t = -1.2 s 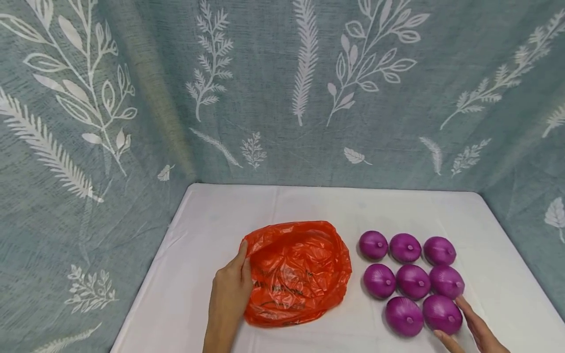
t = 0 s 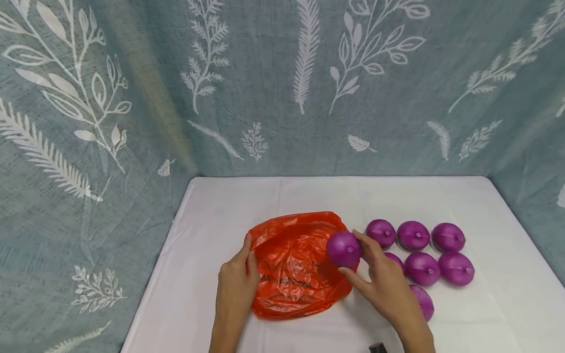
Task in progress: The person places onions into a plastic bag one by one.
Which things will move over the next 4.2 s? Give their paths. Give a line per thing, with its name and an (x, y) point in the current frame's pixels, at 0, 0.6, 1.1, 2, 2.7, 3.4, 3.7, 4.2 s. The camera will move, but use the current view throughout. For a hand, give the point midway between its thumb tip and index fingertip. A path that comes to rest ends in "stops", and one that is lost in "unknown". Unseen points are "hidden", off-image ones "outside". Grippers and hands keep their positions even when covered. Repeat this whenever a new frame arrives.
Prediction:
purple onion: (343, 249) (287, 245) (277, 244) (272, 245) stops
right hand: (334, 249) (275, 244) (266, 240) (287, 241) (414, 216) (451, 255) (444, 260) (444, 260)

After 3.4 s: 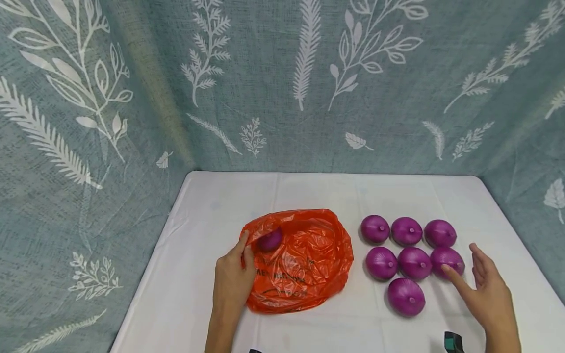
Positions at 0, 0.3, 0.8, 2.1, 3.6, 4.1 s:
purple onion: (447, 263) (447, 263) (448, 263) (449, 265) (440, 242) (408, 238)
right hand: (443, 251) (436, 256) (436, 256) (438, 258) (426, 239) (395, 237)

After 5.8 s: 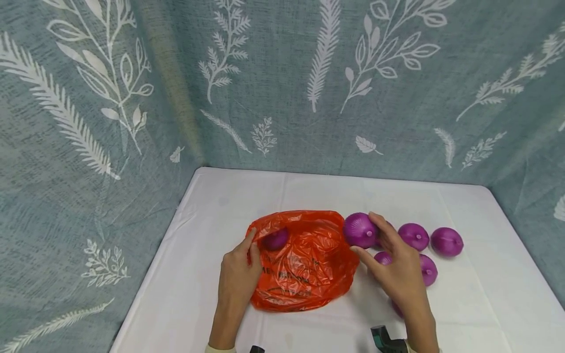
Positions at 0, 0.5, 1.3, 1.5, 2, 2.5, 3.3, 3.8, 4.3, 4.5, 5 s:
purple onion: (361, 230) (340, 231) (320, 239) (314, 241) (307, 238) stops
right hand: (348, 231) (327, 230) (306, 238) (301, 239) (293, 236) (290, 235) (288, 235) (292, 234) (298, 234) (306, 231) (340, 223)

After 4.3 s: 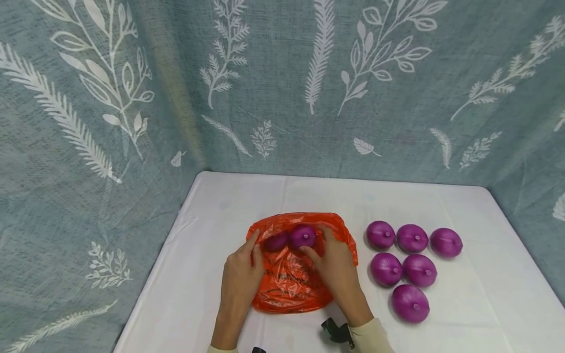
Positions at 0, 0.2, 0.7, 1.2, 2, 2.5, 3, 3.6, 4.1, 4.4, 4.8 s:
purple onion: (446, 242) (446, 242) (446, 242) (446, 242) (446, 242) (446, 242) (446, 242) (447, 242) (446, 243) (450, 242) (457, 231)
right hand: (298, 235) (305, 231) (339, 223) (399, 208) (458, 218) (451, 231) (440, 236) (435, 239) (435, 239) (439, 239) (445, 229)

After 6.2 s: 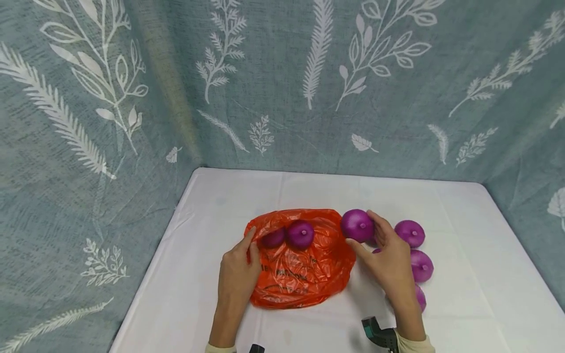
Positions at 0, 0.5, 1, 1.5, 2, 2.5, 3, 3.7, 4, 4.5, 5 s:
purple onion: (358, 226) (335, 231) (331, 233) stops
right hand: (345, 225) (324, 230) (319, 232) (318, 232) (318, 231) (318, 231) (341, 224) (402, 238) (414, 264) (407, 295) (397, 294)

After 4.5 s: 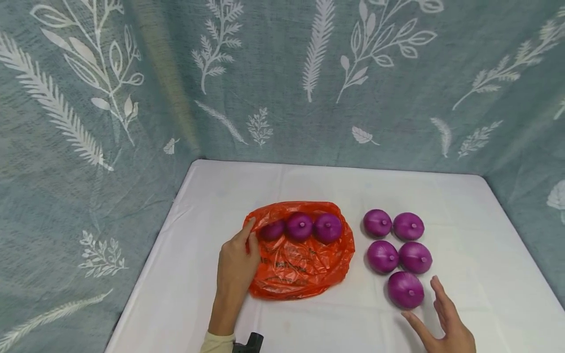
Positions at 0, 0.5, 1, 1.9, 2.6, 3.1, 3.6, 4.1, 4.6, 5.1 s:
purple onion: (405, 290) (405, 290) (402, 292) (381, 257) (331, 245) (300, 249) (284, 251) (273, 253) (267, 250) (263, 248)
right hand: (403, 290) (393, 289) (389, 289) (369, 258) (321, 246) (290, 248) (274, 250) (263, 252) (255, 250) (252, 248)

